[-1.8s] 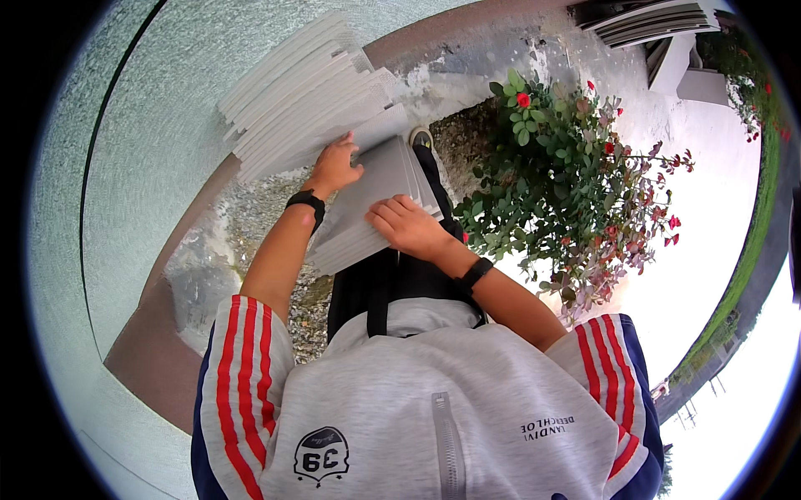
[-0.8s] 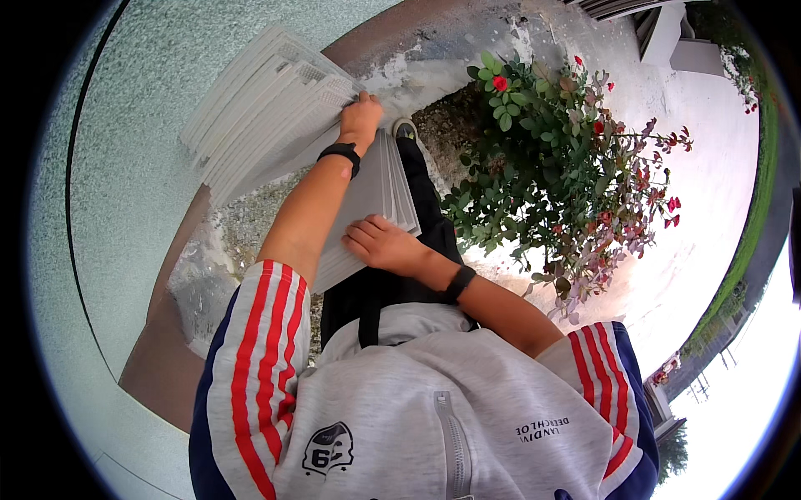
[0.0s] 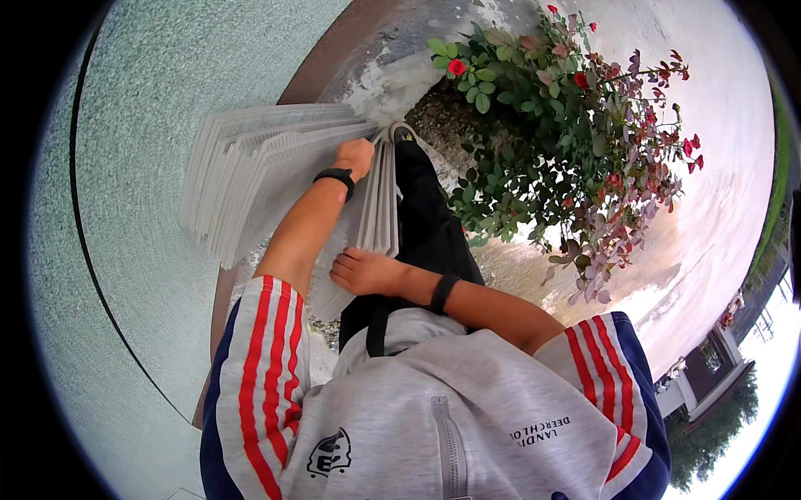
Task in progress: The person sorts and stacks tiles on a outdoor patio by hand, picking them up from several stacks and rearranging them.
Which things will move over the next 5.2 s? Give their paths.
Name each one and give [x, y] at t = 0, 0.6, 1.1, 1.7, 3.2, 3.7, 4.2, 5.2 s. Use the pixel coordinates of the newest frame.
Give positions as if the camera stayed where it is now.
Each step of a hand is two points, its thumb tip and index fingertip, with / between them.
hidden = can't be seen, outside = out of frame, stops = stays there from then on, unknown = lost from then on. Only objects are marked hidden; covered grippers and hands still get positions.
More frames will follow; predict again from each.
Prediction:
bunch of grey tiles: [369, 222] [376, 219] [373, 216] [372, 216] [290, 224] [278, 223] [279, 217] [290, 222]
grey tile with a cut corner: [307, 181] [372, 126] [385, 97] [387, 82] [326, 127] stops
left hand: [360, 156]/[363, 158] [382, 104]/[376, 99] [391, 69]/[381, 64] [384, 59]/[377, 48] [299, 249]/[267, 234] [290, 241]/[260, 230] [289, 239]/[258, 227] [292, 245]/[253, 235]
right hand: [351, 278]/[343, 271] [355, 285]/[348, 278] [348, 284]/[343, 278] [359, 289]/[349, 281] [296, 225]/[269, 215] [292, 216]/[263, 208] [303, 216]/[275, 196] [288, 190]/[297, 171]

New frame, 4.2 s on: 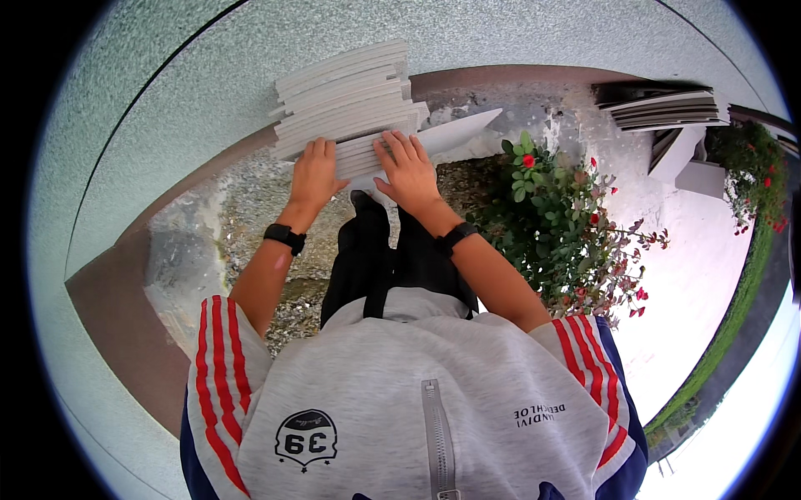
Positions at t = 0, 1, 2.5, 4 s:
left hand: [343, 181]/[333, 150] [346, 187]/[329, 152] [296, 167]/[299, 165] [298, 160]/[295, 159]
right hand: [380, 174]/[382, 141] [391, 146]/[402, 139] [394, 144]/[404, 136] [396, 139]/[410, 131]

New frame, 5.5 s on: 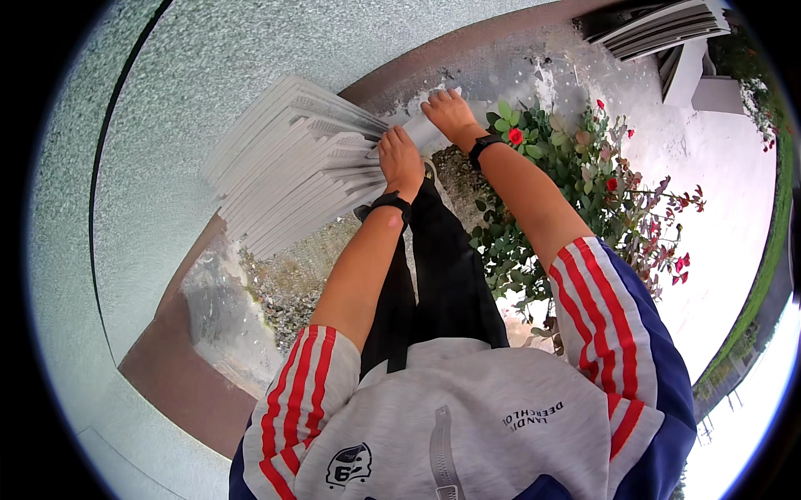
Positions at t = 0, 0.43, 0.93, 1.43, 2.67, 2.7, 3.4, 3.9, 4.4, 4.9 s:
grey tile with a cut corner: [425, 129] [439, 153] [455, 194] [430, 352] [581, 397] [586, 395] [684, 316] [728, 250] [741, 188] [730, 147]
left hand: [411, 154]/[400, 132] [421, 167]/[420, 169] [438, 209]/[433, 206] [403, 344]/[397, 338] [588, 384]/[589, 383] [594, 381]/[594, 380] [685, 312]/[685, 312] [730, 249]/[729, 248] [744, 190]/[743, 189] [732, 155]/[731, 155]
right hand: [436, 115]/[431, 109] [457, 149]/[456, 145] [482, 187]/[487, 189] [456, 360]/[458, 362] [581, 403]/[584, 404] [587, 400]/[589, 401] [687, 325]/[689, 327] [733, 258]/[735, 260] [749, 199]/[750, 199] [741, 160]/[742, 159]

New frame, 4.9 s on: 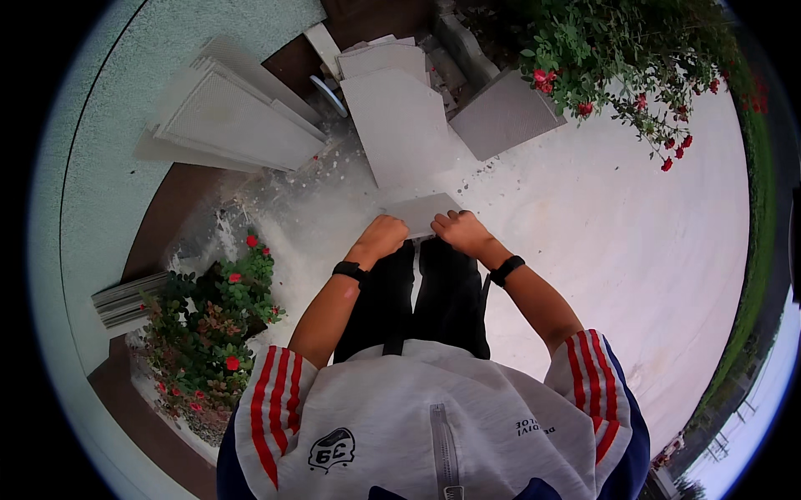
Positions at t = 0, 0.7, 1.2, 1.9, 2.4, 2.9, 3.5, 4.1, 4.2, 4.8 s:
grey tile with a cut corner: [421, 214] [426, 170] [425, 151] [406, 110] [402, 105] [395, 105] stops
long rectangular grey tile: [244, 125] [244, 125] [244, 125] [244, 125] [244, 125] [244, 125] [244, 125] [252, 117] [255, 116] [284, 170]
left hand: [398, 235]/[395, 236] [408, 190]/[406, 189] [403, 158]/[402, 156] [387, 85]/[385, 80] [380, 76]/[382, 70] [379, 87]/[377, 80] [275, 202]/[268, 195] [204, 132]/[189, 111] [207, 134]/[192, 111] [239, 191]/[238, 189]
right hand: [450, 228]/[446, 226] [453, 175]/[446, 172] [452, 147]/[444, 144] [420, 73]/[417, 69] [412, 63]/[411, 63] [413, 94]/[410, 85] [356, 168]/[352, 160] [229, 96]/[218, 83] [228, 95]/[218, 84] [263, 163]/[263, 160]

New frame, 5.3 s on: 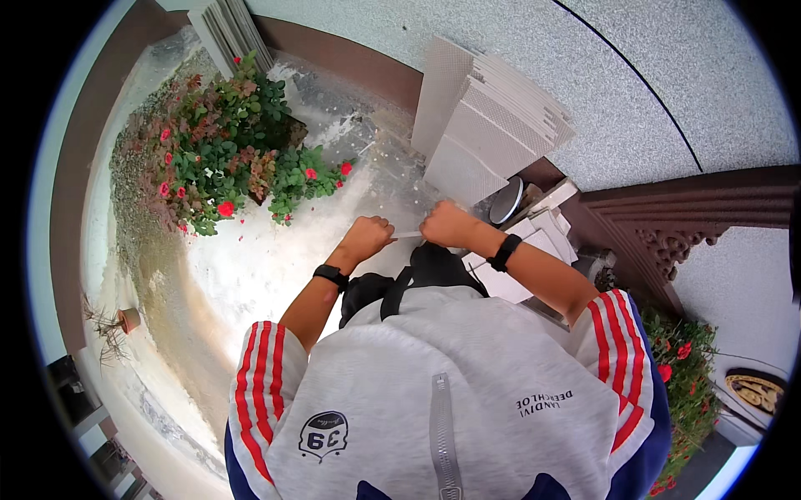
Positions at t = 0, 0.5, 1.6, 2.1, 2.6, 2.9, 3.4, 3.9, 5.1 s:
long rectangular grey tile: [407, 235] [313, 306] [136, 266] [128, 188] [139, 116] [157, 89] [195, 55] [209, 48] [218, 37]
left hand: [396, 242]/[385, 237] [278, 330]/[271, 331] [112, 274]/[109, 276] [103, 194]/[100, 193] [114, 114]/[113, 111] [135, 80]/[134, 78] [173, 47]/[172, 46] [190, 34]/[190, 33] [204, 14]/[206, 10]
right hand: [436, 236]/[440, 233] [290, 310]/[295, 299] [113, 257]/[115, 249] [106, 184]/[109, 177] [119, 108]/[121, 104] [140, 76]/[140, 75] [180, 45]/[179, 45] [196, 36]/[198, 34] [209, 20]/[213, 15]

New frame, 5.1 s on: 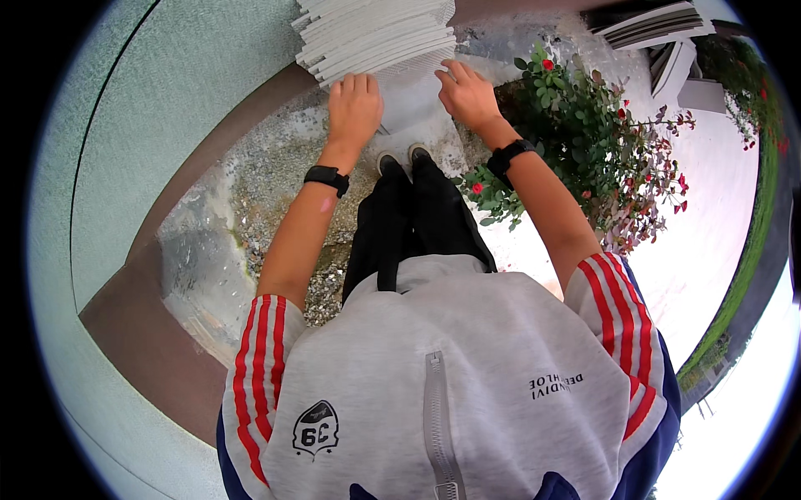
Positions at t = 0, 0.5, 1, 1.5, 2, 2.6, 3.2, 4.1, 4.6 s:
long rectangular grey tile: [411, 106] [397, 85] stops
short grey tile: hidden hidden hidden hidden [643, 46] [643, 46] [643, 46] [641, 42] [645, 66]
left hand: [377, 96]/[371, 86] [415, 200]/[411, 186] [483, 268]/[483, 257] [581, 303]/[584, 297] [652, 274]/[652, 269] [658, 184]/[651, 179] [686, 98]/[682, 89] [662, 60]/[662, 44] [664, 71]/[664, 69]
right hand: [447, 91]/[441, 76] [478, 203]/[478, 196] [522, 299]/[521, 297] [569, 309]/[567, 304] [605, 304]/[602, 303] [688, 200]/[685, 199] [698, 127]/[694, 123] [673, 52]/[673, 48] [680, 74]/[681, 74]

